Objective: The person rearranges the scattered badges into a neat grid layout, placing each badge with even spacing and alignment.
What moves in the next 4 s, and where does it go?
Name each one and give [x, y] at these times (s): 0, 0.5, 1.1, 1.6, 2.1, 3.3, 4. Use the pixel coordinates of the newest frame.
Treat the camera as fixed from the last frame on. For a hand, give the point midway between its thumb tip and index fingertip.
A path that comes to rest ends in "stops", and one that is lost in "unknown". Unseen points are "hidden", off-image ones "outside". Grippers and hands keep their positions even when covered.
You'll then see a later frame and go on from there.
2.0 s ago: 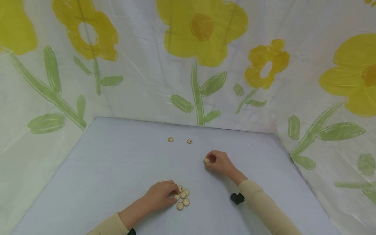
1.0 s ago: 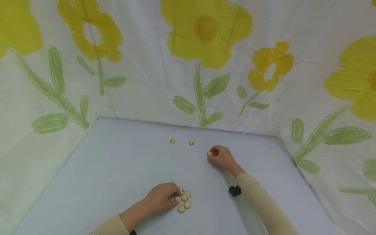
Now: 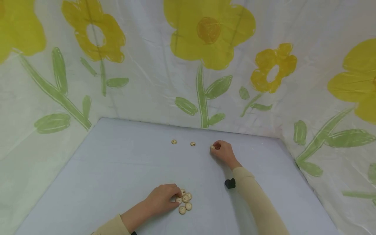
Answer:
right hand: [211, 148] [211, 146] [211, 146] [211, 146] [212, 146] [209, 151] [204, 160]

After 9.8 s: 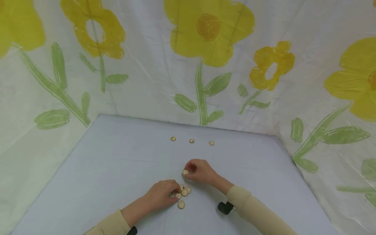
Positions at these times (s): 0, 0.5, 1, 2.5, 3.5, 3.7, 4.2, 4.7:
round wooden badge: [186, 172] [182, 167] [180, 162] [173, 151] stops
right hand: [183, 173] [179, 168] [177, 163] [170, 152] [168, 151] [168, 151] [169, 150] [175, 152]

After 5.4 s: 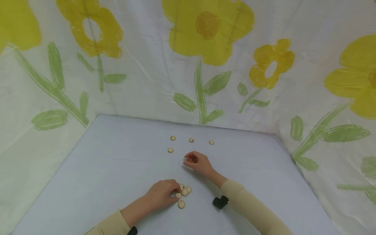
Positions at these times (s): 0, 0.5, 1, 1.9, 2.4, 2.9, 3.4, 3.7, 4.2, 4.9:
right hand: [182, 160] [185, 168] [186, 175] [187, 187] [184, 192] [183, 192] [182, 193] [182, 193] [183, 193] [185, 187]

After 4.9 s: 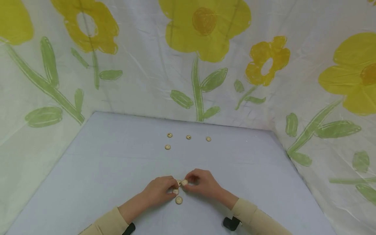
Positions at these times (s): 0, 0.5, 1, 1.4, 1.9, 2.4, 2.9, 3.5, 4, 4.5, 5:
round wooden badge: [184, 183] [186, 174] [187, 167] [188, 162] [189, 157] [188, 153] [189, 149] stops
right hand: [182, 184] [184, 175] [184, 169] [186, 163] [187, 158] [187, 155] [187, 151] stops

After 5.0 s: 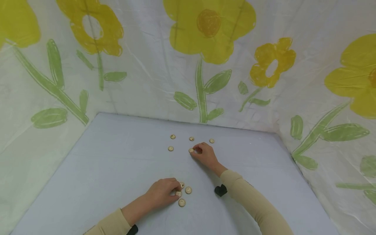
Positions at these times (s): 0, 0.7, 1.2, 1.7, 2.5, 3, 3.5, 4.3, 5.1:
right hand: [190, 152] [191, 151] [192, 154] [194, 158] [194, 167] [195, 172] [192, 180] [187, 195] [182, 202]

